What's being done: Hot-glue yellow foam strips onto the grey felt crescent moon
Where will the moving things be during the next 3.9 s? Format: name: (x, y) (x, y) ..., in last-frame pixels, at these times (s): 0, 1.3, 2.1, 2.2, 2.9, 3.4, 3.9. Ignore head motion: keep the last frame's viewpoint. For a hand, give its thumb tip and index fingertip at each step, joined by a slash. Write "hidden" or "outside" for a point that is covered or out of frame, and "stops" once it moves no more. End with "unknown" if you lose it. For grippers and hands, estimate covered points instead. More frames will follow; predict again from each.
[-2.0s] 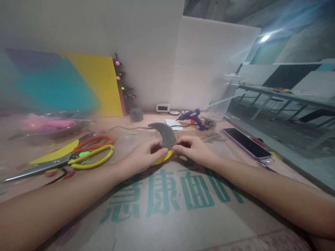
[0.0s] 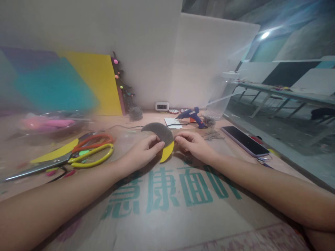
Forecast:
grey felt crescent with yellow foam tip: (165, 136) (158, 136) (157, 135) (157, 135) (161, 138) stops
blue hot glue gun: (193, 114) (193, 114) (193, 114) (193, 114) (195, 115) (193, 115) (205, 109)
right hand: (174, 138)/(173, 142) (172, 150)/(172, 151) (173, 149)/(172, 149) (173, 149)/(172, 150) (202, 119)/(203, 116) (198, 123)/(195, 117) (201, 115)/(203, 115)

